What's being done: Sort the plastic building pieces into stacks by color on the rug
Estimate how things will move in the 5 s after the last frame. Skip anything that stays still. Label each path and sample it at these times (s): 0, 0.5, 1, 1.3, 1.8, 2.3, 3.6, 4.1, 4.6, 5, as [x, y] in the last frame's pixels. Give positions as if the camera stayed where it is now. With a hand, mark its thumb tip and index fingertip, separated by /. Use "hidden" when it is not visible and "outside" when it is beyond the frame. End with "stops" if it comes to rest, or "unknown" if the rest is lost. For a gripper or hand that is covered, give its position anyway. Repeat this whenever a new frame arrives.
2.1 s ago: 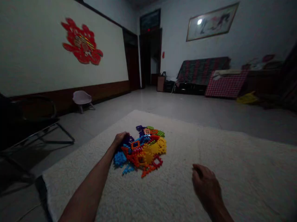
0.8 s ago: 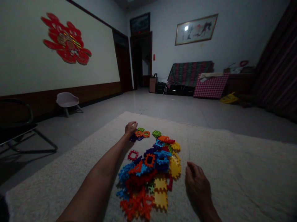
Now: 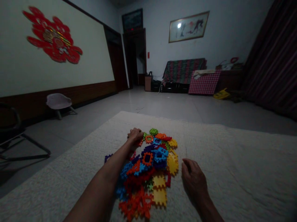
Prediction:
pile of colorful plastic building pieces: [148, 171] [150, 168] [156, 164] [162, 164] [160, 167] [160, 167] [171, 168] [172, 171] stops
orange square frame piece: [148, 158] [146, 158] [167, 170] [186, 181] outside stops
left hand: [142, 133]/[141, 133] [148, 140]/[148, 138] [162, 143]/[162, 144] [176, 145]/[173, 146] [162, 144]/[159, 141] [111, 153]/[109, 149] [162, 144]/[165, 149] [167, 146]/[169, 147] unknown
right hand: [183, 163]/[182, 160] [186, 167]/[182, 162] [236, 201]/[228, 194] [234, 200]/[227, 194] [231, 198]/[225, 192] [231, 203]/[223, 190] [233, 207]/[225, 195] [233, 208]/[226, 195] [226, 210]/[219, 201] outside/[174, 191]

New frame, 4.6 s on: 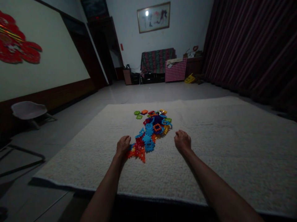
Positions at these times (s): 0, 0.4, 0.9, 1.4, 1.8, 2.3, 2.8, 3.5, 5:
pile of colorful plastic building pieces: [153, 131] [153, 131] [156, 128] [159, 126] [160, 124] [161, 127] [161, 128] [161, 128] [158, 122]
orange square frame piece: [157, 128] [157, 128] [157, 128] [157, 128] [157, 128] [157, 128] [157, 128] [167, 113] [171, 122]
right hand: [177, 135]/[175, 134] [148, 152]/[152, 135] [148, 154]/[150, 137] [158, 143]/[160, 133] [157, 126]/[159, 118] [157, 119]/[159, 112] [177, 117]/[179, 117] [173, 120]/[172, 120] [169, 134]/[171, 126]

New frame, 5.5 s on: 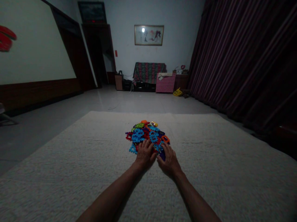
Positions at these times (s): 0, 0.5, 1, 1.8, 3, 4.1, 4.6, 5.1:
pile of colorful plastic building pieces: [148, 138] [147, 137] [148, 138] [148, 138] [149, 141] [149, 142] [147, 147] [149, 146]
left hand: [154, 153]/[154, 144] [155, 152]/[155, 145] [156, 155]/[156, 146] [154, 153]/[154, 145] [147, 144]/[147, 140] [144, 143]/[146, 139] [138, 143]/[140, 137] [138, 143]/[140, 137]
right hand: [159, 156]/[161, 145] [160, 154]/[160, 146] [159, 155]/[160, 146] [160, 155]/[159, 148] [165, 141]/[163, 139] [160, 133]/[158, 129] [143, 121]/[141, 122] unknown

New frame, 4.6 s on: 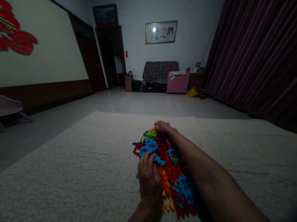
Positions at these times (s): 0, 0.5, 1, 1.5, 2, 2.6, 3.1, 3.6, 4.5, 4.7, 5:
pile of colorful plastic building pieces: [163, 165] [166, 165] [168, 165] [167, 164] [167, 164] [167, 164] [167, 164] [167, 164] [163, 171] stops
left hand: [152, 165]/[155, 154] [151, 164]/[155, 154] [152, 163]/[155, 154] [154, 162]/[157, 154] [157, 163]/[159, 155] [157, 163]/[160, 157] [157, 164]/[160, 158] [159, 165]/[162, 159] [162, 133]/[159, 132] stops

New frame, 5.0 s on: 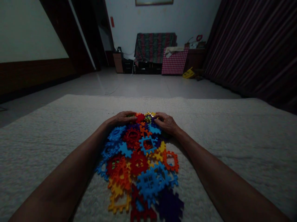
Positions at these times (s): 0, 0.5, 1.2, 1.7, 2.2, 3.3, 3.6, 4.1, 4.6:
pile of colorful plastic building pieces: [138, 159] [139, 161] [141, 165] [137, 169] [136, 169] [138, 167] [134, 170] [123, 174] [122, 181]
left hand: [139, 118]/[139, 116] [137, 119]/[137, 115] [137, 124]/[139, 120] [120, 134]/[122, 127] [123, 137]/[125, 128] [116, 127]/[118, 122] [117, 128]/[122, 123] [115, 126]/[122, 125] [116, 128]/[123, 126]
right hand: [155, 120]/[152, 119] [152, 121]/[149, 119] [155, 130]/[151, 127] [160, 135]/[157, 132] [160, 135]/[157, 131] [147, 112]/[150, 110] [141, 120]/[142, 121] [129, 119]/[130, 119] [138, 124]/[137, 124]

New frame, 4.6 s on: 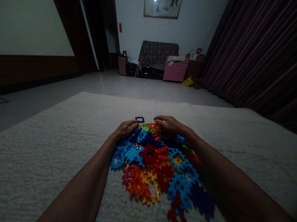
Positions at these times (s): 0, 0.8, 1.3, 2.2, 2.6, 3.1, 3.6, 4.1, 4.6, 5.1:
pile of colorful plastic building pieces: [155, 162] [181, 168] [181, 161] stops
orange square frame piece: [189, 159] [189, 159] [189, 159] [197, 163] [211, 152] [215, 153] [220, 150] [221, 143] [219, 130] [220, 128]
left hand: [138, 124]/[140, 123] [175, 145]/[176, 141] [177, 146]/[178, 143] [177, 145]/[178, 144] [176, 145]/[177, 144] [176, 145]/[176, 143] [175, 145]/[177, 144] [175, 145]/[177, 143] [175, 145]/[177, 144] [173, 142]/[176, 140]
right hand: [158, 121]/[155, 122] [193, 142]/[189, 138] [193, 144]/[186, 141] [199, 170]/[194, 163] [220, 151]/[211, 146] [211, 153]/[221, 145] [217, 152]/[226, 143] [219, 144]/[224, 138] [218, 131]/[225, 129] [216, 128]/[217, 123]

